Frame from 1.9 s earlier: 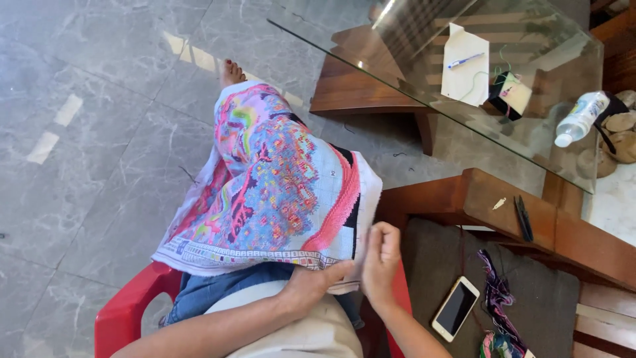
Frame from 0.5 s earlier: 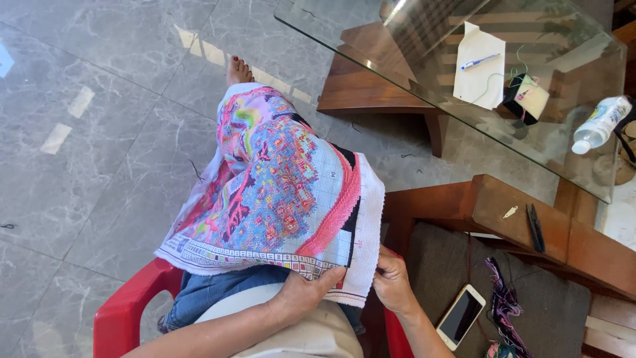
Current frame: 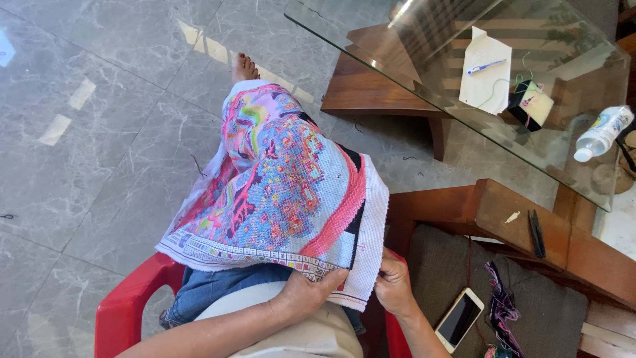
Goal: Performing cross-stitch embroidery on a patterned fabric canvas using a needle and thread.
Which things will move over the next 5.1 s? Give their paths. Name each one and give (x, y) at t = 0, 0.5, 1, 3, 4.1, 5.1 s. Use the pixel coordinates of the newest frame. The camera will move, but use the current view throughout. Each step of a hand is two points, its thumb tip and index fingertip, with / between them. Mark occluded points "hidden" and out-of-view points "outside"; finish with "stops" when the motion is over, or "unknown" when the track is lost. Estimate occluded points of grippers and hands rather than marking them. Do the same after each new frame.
needle with black thread: hidden hidden hidden (387, 293) (355, 270) (359, 261)
left hand: (344, 271)/(337, 248) (345, 271)/(337, 247) (345, 271)/(338, 245) (356, 275)/(349, 251) (353, 275)/(349, 255) (345, 260)/(341, 251)
right hand: (356, 271)/(355, 260) (354, 274)/(354, 262) (352, 274)/(352, 261) (554, 337)/(518, 325) (367, 275)/(360, 265) (367, 266)/(364, 262)

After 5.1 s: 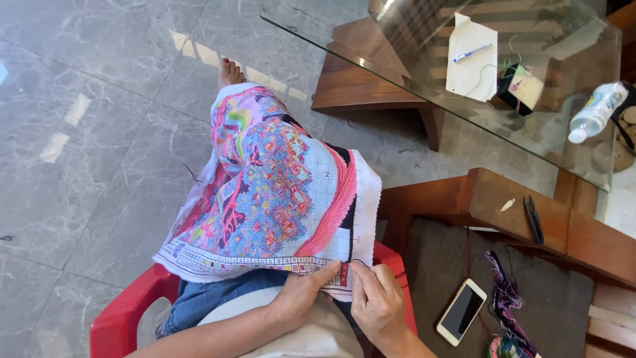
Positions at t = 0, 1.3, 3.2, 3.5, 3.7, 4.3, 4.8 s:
needle with black thread: (350, 264) (375, 279) hidden hidden hidden hidden hidden
left hand: (337, 262)/(334, 253) (347, 276)/(347, 261) (344, 279)/(339, 267) (346, 283)/(334, 254) (342, 283)/(330, 257) (328, 273)/(322, 249) (329, 275)/(323, 250)
right hand: (357, 268)/(355, 264) (351, 318)/(345, 295) unknown

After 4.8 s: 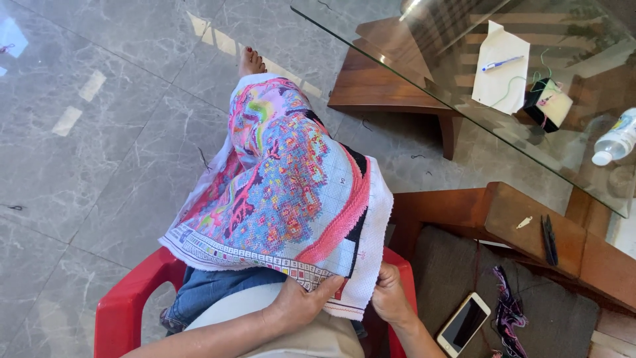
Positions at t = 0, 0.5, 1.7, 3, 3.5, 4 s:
left hand: (339, 276)/(335, 250) (339, 277)/(335, 252) (346, 281)/(340, 258) (334, 278)/(346, 265) (350, 277)/(337, 252) (355, 280)/(348, 256)

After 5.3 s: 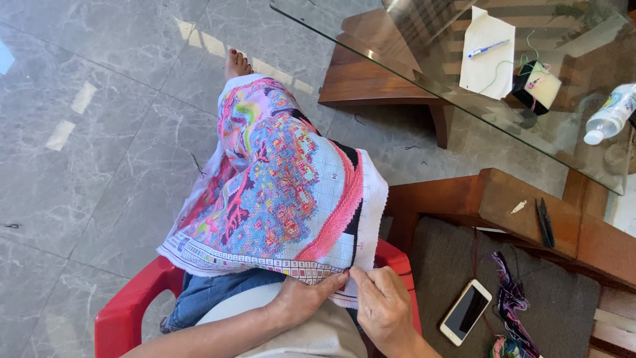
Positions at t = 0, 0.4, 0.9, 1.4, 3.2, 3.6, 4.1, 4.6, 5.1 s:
needle with black thread: (350, 271) (353, 268) (348, 269) (357, 271) (397, 293) (359, 281) (360, 280) (359, 278) (368, 281)
left hand: (346, 274)/(344, 263) (340, 269)/(338, 250) (337, 264)/(336, 249) (346, 275)/(342, 256) (358, 280)/(350, 253) (355, 283)/(350, 262) (355, 282)/(349, 260) (352, 279)/(345, 264) (358, 286)/(358, 264)
right hand: (360, 275)/(354, 267) (360, 273)/(357, 267) (352, 275)/(350, 266) (359, 276)/(361, 270) (409, 305)/(402, 298) (370, 284)/(366, 275) (370, 280)/(366, 275) (373, 281)/(364, 274) (378, 284)/(375, 277)

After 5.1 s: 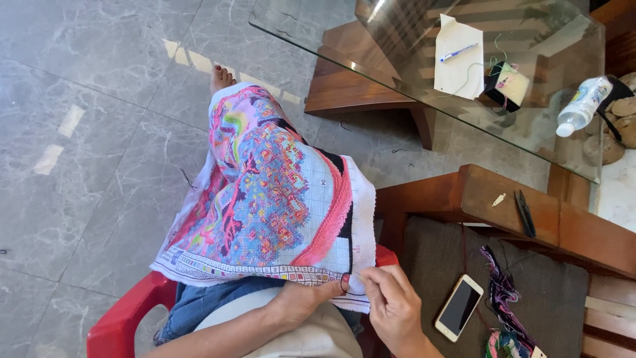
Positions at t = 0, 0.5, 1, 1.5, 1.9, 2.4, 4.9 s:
needle with black thread: (355, 276) (350, 277) (349, 276) (347, 275) (344, 270) (341, 272) hidden
left hand: (347, 283)/(346, 262) (347, 282)/(345, 261) (347, 280)/(342, 262) (344, 281)/(335, 264) (333, 269)/(327, 251) (333, 269)/(324, 247) (343, 281)/(343, 278)
right hand: (365, 278)/(362, 272) (358, 279)/(356, 272) (362, 275)/(354, 272) (362, 275)/(352, 273) (350, 273)/(348, 266) (346, 275)/(343, 267) unknown

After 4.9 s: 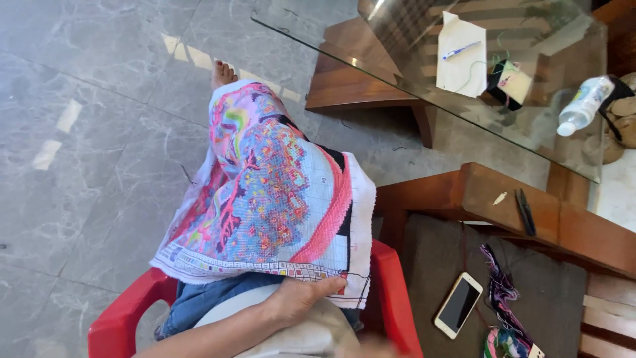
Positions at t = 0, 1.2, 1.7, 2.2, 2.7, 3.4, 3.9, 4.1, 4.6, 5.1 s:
needle with black thread: hidden (362, 259) (346, 269) (346, 268) (343, 270) (349, 274) (348, 273) (348, 270) (342, 269) (341, 270)
left hand: (344, 280)/(344, 278) (344, 280)/(339, 271) (343, 276)/(337, 262) (344, 275)/(337, 258) (342, 275)/(335, 271) (345, 280)/(340, 267) (345, 279)/(341, 266) (340, 276)/(333, 260) (331, 268)/(322, 246) (332, 268)/(332, 258)

